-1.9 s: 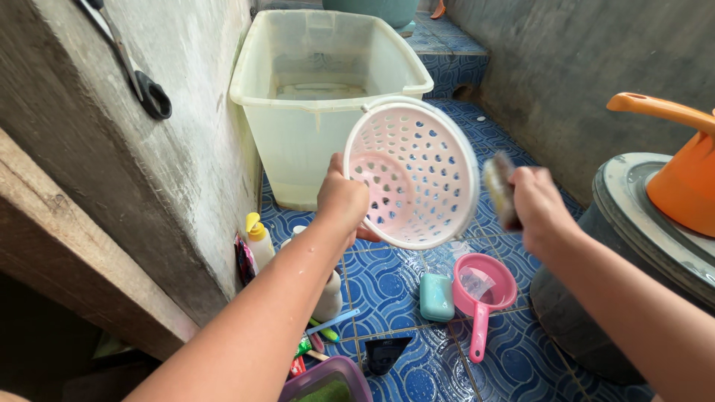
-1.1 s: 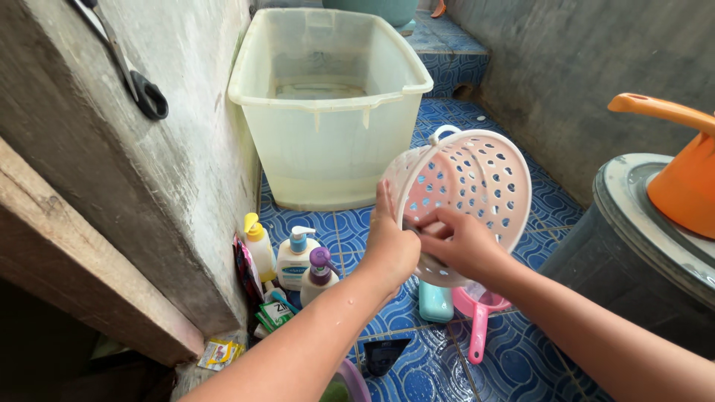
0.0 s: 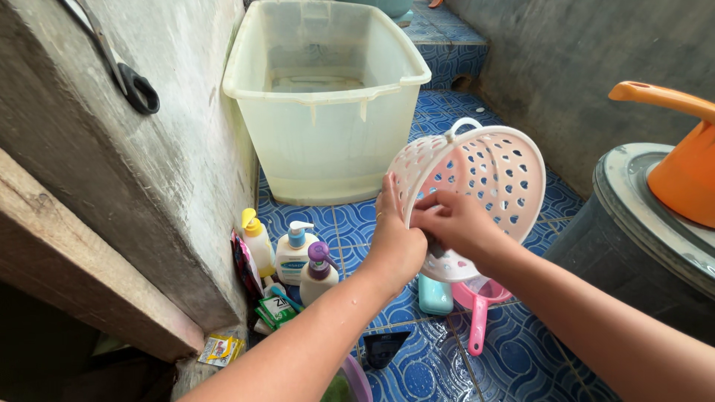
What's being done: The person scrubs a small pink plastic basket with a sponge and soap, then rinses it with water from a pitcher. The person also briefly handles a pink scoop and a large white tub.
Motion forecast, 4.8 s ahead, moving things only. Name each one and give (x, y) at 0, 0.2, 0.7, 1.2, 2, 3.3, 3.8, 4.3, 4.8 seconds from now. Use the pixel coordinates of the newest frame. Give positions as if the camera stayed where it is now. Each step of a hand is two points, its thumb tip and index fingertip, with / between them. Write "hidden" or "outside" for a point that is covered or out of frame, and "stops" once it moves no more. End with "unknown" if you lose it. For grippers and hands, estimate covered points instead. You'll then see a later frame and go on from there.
pink perforated plastic basket: (467, 199) (461, 195) (460, 185) (443, 176) (443, 171) (435, 168) (419, 168) (424, 182) (439, 173)
brown scrub brush: (433, 237) (428, 217) (422, 214) (410, 226) (423, 201) (421, 203) (419, 203) (410, 218) (420, 230)
left hand: (415, 232)/(389, 171) (406, 223)/(379, 165) (400, 217)/(377, 161) (391, 178)/(373, 161) (388, 165)/(366, 155) (377, 161)/(361, 148) (369, 158)/(349, 142) (368, 178)/(363, 160) (394, 173)/(409, 176)
right hand: (415, 219)/(414, 214) (428, 234)/(434, 214) (415, 229)/(421, 212) (402, 224)/(393, 200) (437, 223)/(422, 198) (438, 229)/(413, 199) (437, 236)/(408, 207) (426, 255)/(397, 216) (403, 248)/(392, 206)

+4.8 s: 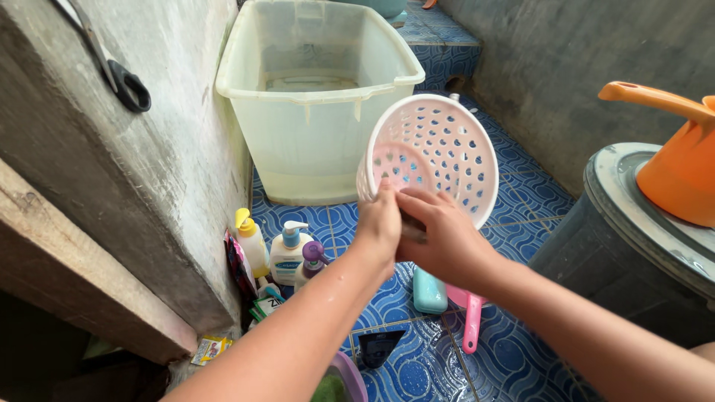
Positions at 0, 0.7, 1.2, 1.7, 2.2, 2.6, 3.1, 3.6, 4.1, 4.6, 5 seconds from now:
pink perforated plastic basket: (430, 168) (446, 184) (449, 194) (444, 193) (448, 198) (441, 190) (436, 188) (445, 202) (446, 194) (454, 185) (463, 191)
brown scrub brush: (411, 224) (421, 216) (423, 224) (421, 230) (422, 230) (420, 209) (416, 213) (431, 209) (426, 206) (429, 196) (427, 203)
left hand: (385, 168)/(400, 171) (403, 219)/(366, 170) (404, 225)/(366, 174) (403, 221)/(363, 176) (408, 224)/(367, 178) (400, 222)/(362, 175) (391, 214)/(367, 167) (396, 224)/(366, 171) (399, 221)/(363, 168) (410, 219)/(369, 163) (417, 224)/(373, 164)
right hand: (394, 243)/(384, 201) (422, 234)/(408, 201) (415, 238)/(409, 219) (408, 226)/(403, 216) (408, 229)/(401, 217) (430, 227)/(418, 208) (434, 228)/(426, 215) (441, 226)/(425, 203) (436, 221)/(424, 198) (442, 211)/(430, 190) (426, 233)/(413, 218)

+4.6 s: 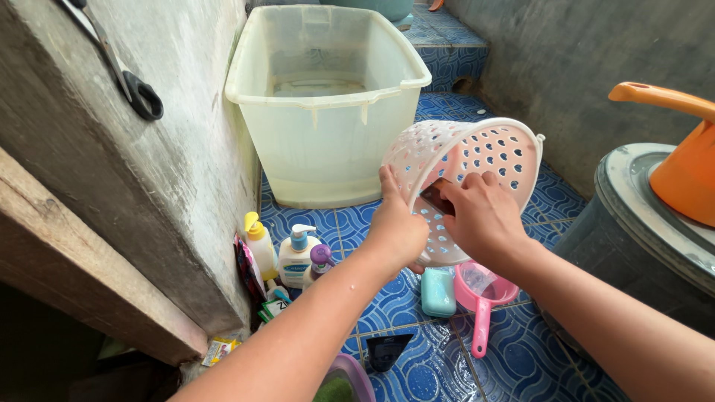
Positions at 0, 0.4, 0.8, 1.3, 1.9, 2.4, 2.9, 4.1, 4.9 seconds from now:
pink perforated plastic basket: (464, 188) (473, 193) (466, 181) (461, 177) (451, 166) (439, 162) (431, 177) (436, 178) (442, 173)
brown scrub brush: (438, 198) (436, 205) (444, 190) (433, 192) (419, 204) (430, 192) (435, 199) (404, 219) (429, 200)
left hand: (419, 221)/(377, 165) (426, 227)/(382, 165) (416, 213)/(374, 152) (416, 210)/(376, 154) (405, 192)/(366, 131) (389, 189)/(357, 132) (384, 196)/(366, 157) (388, 207)/(380, 182) (390, 210)/(374, 167)
right hand: (451, 213)/(439, 191) (434, 236)/(421, 220) (450, 221)/(426, 197) (442, 224)/(429, 196) (415, 216)/(398, 187) (448, 212)/(425, 174) (455, 223)/(421, 205) (413, 206)/(395, 196) (447, 222)/(430, 204)

